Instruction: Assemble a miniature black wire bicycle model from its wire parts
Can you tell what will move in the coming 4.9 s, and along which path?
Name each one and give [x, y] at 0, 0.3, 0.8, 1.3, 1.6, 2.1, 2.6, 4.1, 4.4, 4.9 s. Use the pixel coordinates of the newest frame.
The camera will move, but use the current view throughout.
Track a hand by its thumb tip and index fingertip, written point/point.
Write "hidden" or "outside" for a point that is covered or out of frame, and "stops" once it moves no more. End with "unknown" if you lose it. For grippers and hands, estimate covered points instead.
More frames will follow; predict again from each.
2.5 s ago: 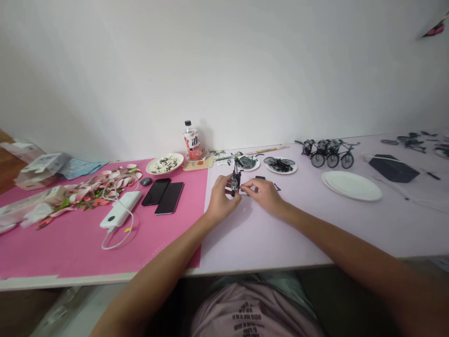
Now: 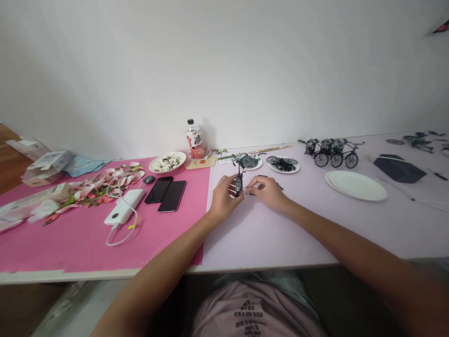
right hand: [243, 188]/[248, 190] [243, 188]/[247, 191] [245, 185]/[246, 188] [248, 181]/[252, 193] [247, 185]/[249, 190] [246, 184]/[249, 191] [247, 185]/[251, 193] [247, 185]/[253, 196] stops

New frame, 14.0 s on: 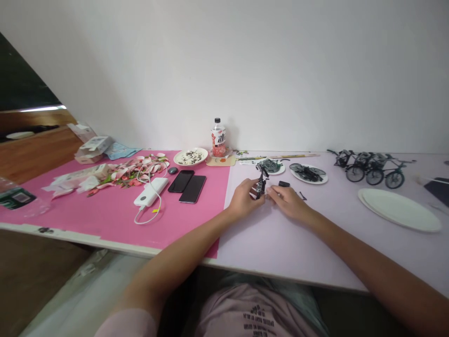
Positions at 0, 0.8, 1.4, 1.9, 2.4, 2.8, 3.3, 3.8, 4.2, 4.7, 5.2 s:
left hand: [263, 197]/[262, 182] [263, 196]/[262, 182] [262, 196]/[262, 181] [264, 197]/[263, 182] [266, 197]/[264, 182] [267, 198]/[266, 181] [266, 198]/[265, 183] [272, 201]/[267, 182] stops

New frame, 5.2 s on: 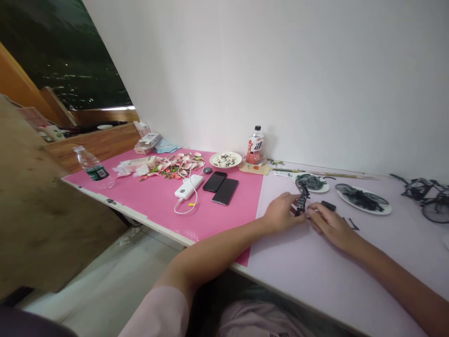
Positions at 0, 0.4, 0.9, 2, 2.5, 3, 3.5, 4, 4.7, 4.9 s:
left hand: [308, 218]/[305, 199] [306, 217]/[305, 198] [300, 213]/[302, 198] [300, 210]/[298, 193] [304, 214]/[302, 191] [311, 218]/[302, 190] [306, 217]/[301, 192] [304, 212]/[302, 193] [305, 214]/[304, 195] [303, 211]/[301, 193]
right hand: [307, 210]/[309, 219] [306, 211]/[310, 219] [306, 208]/[312, 220] [306, 206]/[306, 215] [310, 203]/[310, 213] [311, 202]/[317, 216] [311, 200]/[313, 206] [313, 200]/[310, 207] stops

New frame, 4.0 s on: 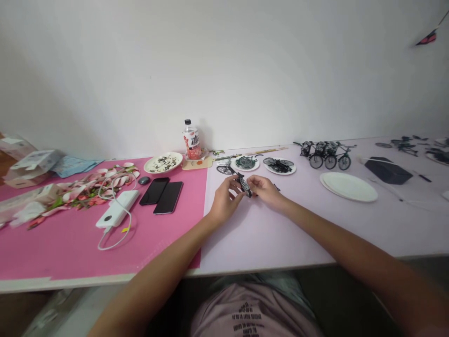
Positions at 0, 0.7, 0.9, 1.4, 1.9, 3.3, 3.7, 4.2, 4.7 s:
miniature black wire bicycle model: [238, 179] [237, 180] [237, 179] [231, 174] [235, 164] [227, 168] [217, 166] stops
left hand: [244, 194]/[238, 177] [245, 195]/[240, 179] [243, 193]/[238, 178] [237, 191]/[238, 176] [242, 186]/[234, 186] [237, 181]/[231, 190] [229, 176]/[227, 183] stops
right hand: [246, 182]/[248, 187] [245, 185]/[248, 188] [245, 183]/[247, 188] [241, 189]/[241, 193] [247, 179]/[244, 183] [250, 174]/[246, 176] [280, 154]/[271, 161] [236, 198]/[234, 201] [244, 192]/[242, 193]

